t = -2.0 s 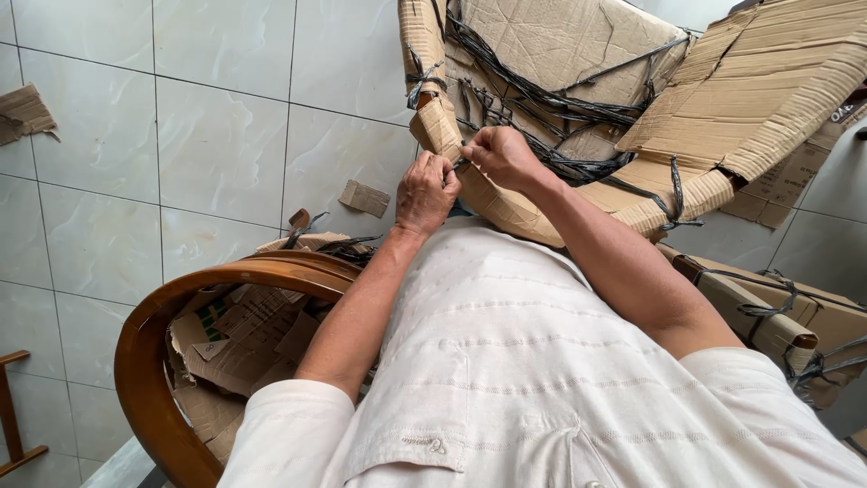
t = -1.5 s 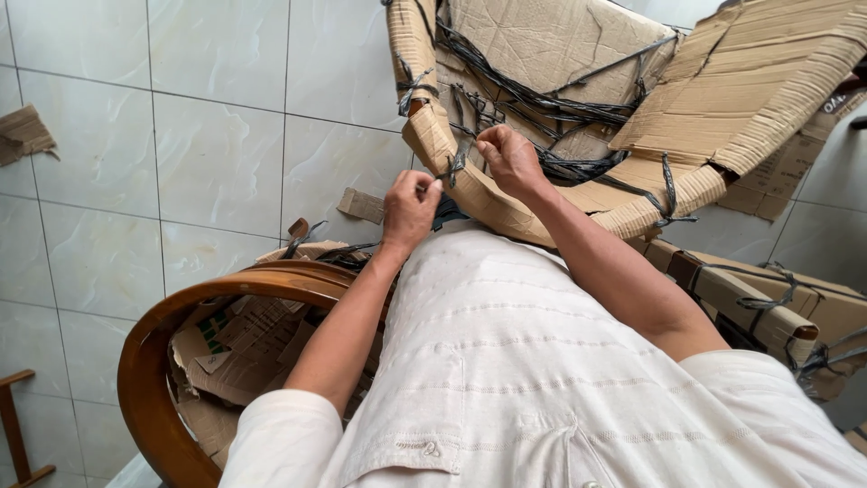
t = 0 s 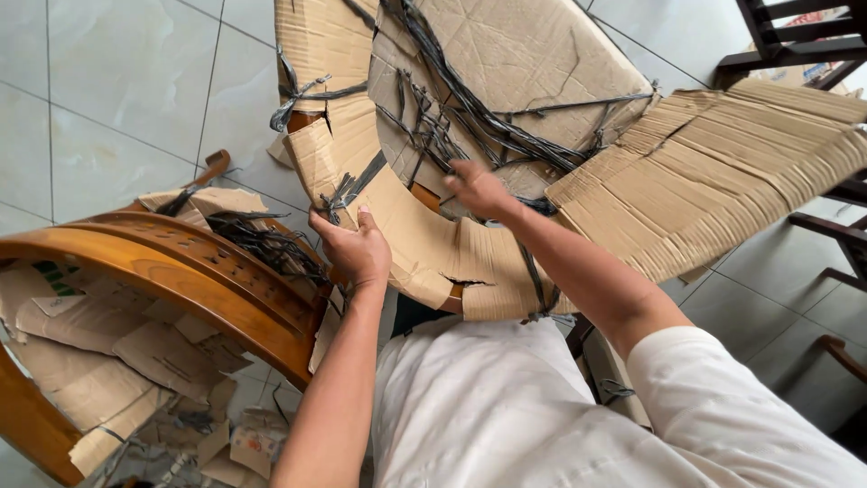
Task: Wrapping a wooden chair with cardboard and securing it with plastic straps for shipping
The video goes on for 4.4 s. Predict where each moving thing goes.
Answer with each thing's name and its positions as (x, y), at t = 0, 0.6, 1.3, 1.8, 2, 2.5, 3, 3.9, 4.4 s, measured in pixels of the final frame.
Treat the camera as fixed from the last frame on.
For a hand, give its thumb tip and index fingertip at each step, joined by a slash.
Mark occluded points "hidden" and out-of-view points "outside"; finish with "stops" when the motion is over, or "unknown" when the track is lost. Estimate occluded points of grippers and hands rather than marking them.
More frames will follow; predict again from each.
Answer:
dark grey plastic strap: hidden hidden (485, 124) (476, 123) (509, 122) (582, 229) (417, 250) (409, 289) (459, 239)
left hand: (361, 212)/(313, 204) (361, 208)/(317, 200) (364, 208)/(314, 202) (364, 206)/(317, 200) (363, 206)/(317, 198) (369, 248)/(307, 232) (401, 204)/(430, 217) (400, 247)/(431, 262) (447, 252)/(447, 267)
right hand: (444, 182)/(448, 165) (474, 162)/(474, 150) (486, 155)/(477, 133) (486, 127)/(479, 118) (517, 116)/(511, 101) (592, 179)/(593, 142) (460, 294)/(456, 272) (391, 278)/(407, 306) (490, 203)/(471, 210)

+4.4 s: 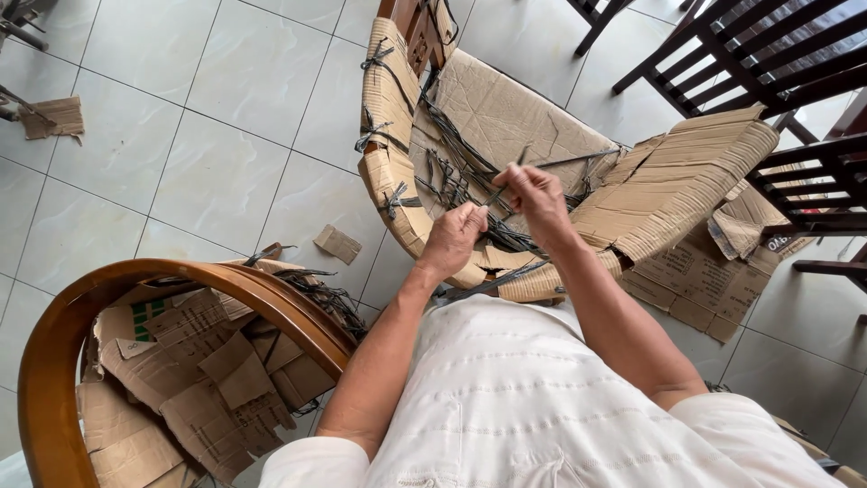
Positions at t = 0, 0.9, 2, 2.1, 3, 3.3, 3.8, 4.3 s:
dark grey plastic strap: (493, 201) (516, 190) (483, 215) (499, 222) (437, 224) (436, 225) (439, 219) (493, 210)
left hand: (485, 210)/(485, 231) (455, 200)/(458, 227) (472, 220)/(478, 242) (485, 239)/(485, 261) (433, 199)/(460, 203) (395, 201)/(429, 201) (378, 204)/(415, 200) (385, 262)/(402, 262)
right hand: (512, 164)/(499, 178) (584, 152)/(566, 160) (510, 174)/(477, 201) (516, 168)/(497, 178) (462, 242)/(457, 205) (478, 225)/(470, 224) (488, 213)/(480, 215) (504, 209)/(497, 207)

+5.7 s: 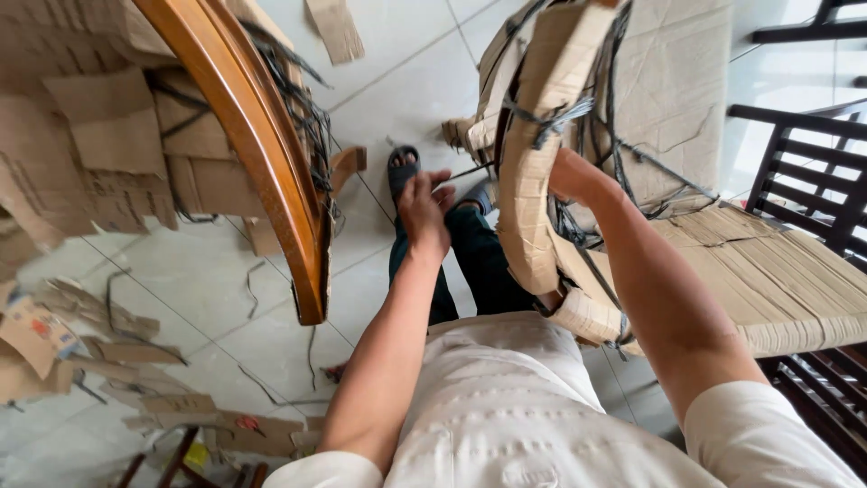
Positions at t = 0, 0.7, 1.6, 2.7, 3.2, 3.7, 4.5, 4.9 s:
dark grey plastic strap: (471, 171) (481, 195) (576, 210) (579, 197) (553, 213) (561, 194) (552, 209) (555, 211)
left hand: (422, 174)/(436, 174) (424, 203)/(438, 219) (600, 195)/(587, 204) (611, 180)/(592, 193) (534, 218)/(535, 213) (529, 211)/(526, 213) (550, 215)/(562, 212) (554, 213)/(557, 220)
right hand: (539, 172)/(531, 177) (604, 221)/(589, 230) (550, 208)/(546, 216) (544, 205)/(539, 219) (600, 202)/(580, 209) (624, 213)/(620, 199) (554, 218)/(552, 213) (570, 222)/(563, 216)

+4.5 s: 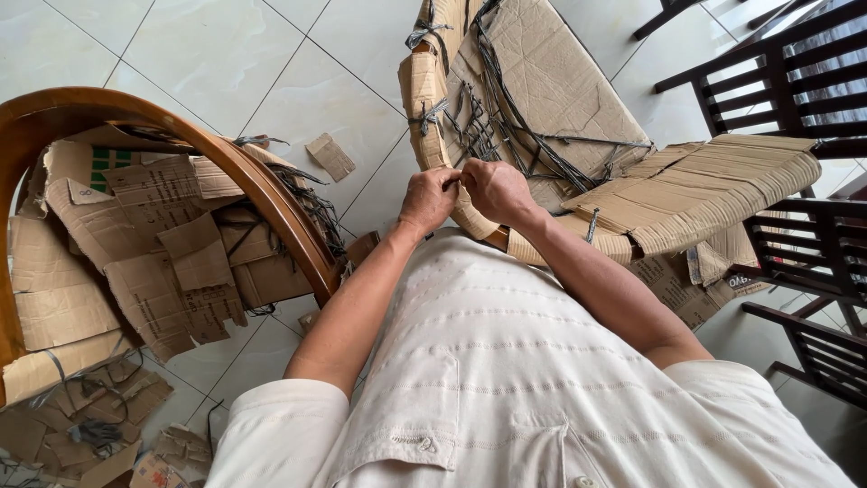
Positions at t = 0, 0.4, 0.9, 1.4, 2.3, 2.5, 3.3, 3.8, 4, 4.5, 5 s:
dark grey plastic strap: (459, 176) (458, 174) (456, 173) (446, 176) (451, 176) (450, 180) (457, 181) (472, 182) (479, 181) (464, 176) (463, 181)
left hand: (459, 180)/(467, 176) (461, 178)/(466, 182) (446, 165)/(447, 183) (441, 170)/(445, 184) (453, 185)/(438, 189) (460, 194)/(441, 189) (440, 192)/(431, 206) (459, 177)/(456, 190) (465, 169)/(465, 184) (465, 180)/(465, 181) (461, 186)/(466, 183)
right hand: (460, 180)/(465, 181) (464, 173)/(465, 176) (465, 179)/(462, 168) (453, 184)/(447, 179) (452, 183)/(450, 183) (453, 181)/(449, 182) (475, 173)/(476, 178) (483, 181)/(484, 187) (494, 181)/(495, 187) (472, 158)/(466, 175) (464, 168)/(464, 175)

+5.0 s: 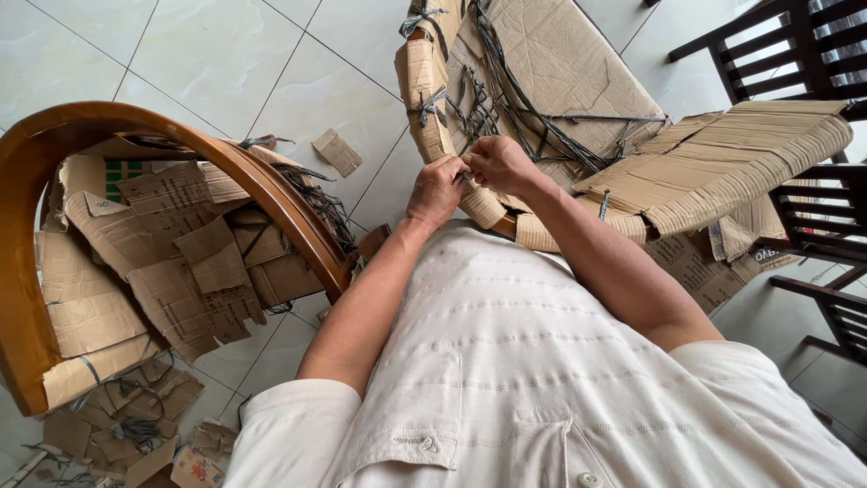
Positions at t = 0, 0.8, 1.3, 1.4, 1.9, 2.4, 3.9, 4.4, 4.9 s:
dark grey plastic strap: (465, 171) (451, 156) (454, 154) (454, 154) (450, 156) (451, 161) (456, 170) stops
left hand: (463, 176)/(467, 174) (453, 160)/(445, 147) (458, 174)/(446, 138) (457, 173)/(445, 137) (456, 172)/(441, 135) (453, 173)/(441, 133) (454, 176)/(451, 177) (449, 182)/(447, 182) (448, 183)/(446, 183)

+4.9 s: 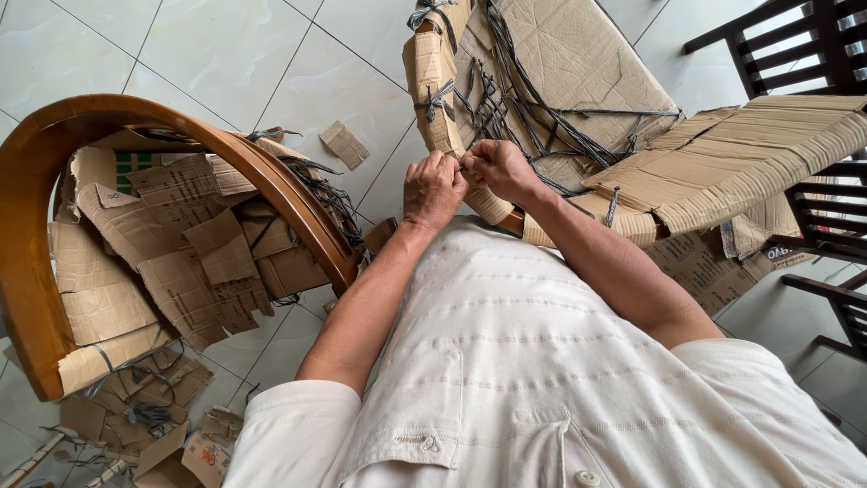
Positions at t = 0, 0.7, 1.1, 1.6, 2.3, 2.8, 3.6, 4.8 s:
left hand: (455, 175)/(453, 175) (453, 176)/(450, 175) (451, 181)/(448, 180) (452, 187)/(447, 187) (436, 205)/(433, 218) (485, 189)/(462, 198) (473, 183)/(451, 196) (472, 180)/(452, 192)
right hand: (464, 163)/(464, 165) (463, 159)/(465, 164) (472, 151)/(472, 155) (470, 153)/(472, 156) (487, 209)/(496, 189) (492, 207)/(496, 181) (559, 151)/(555, 147) (560, 119)/(557, 115)

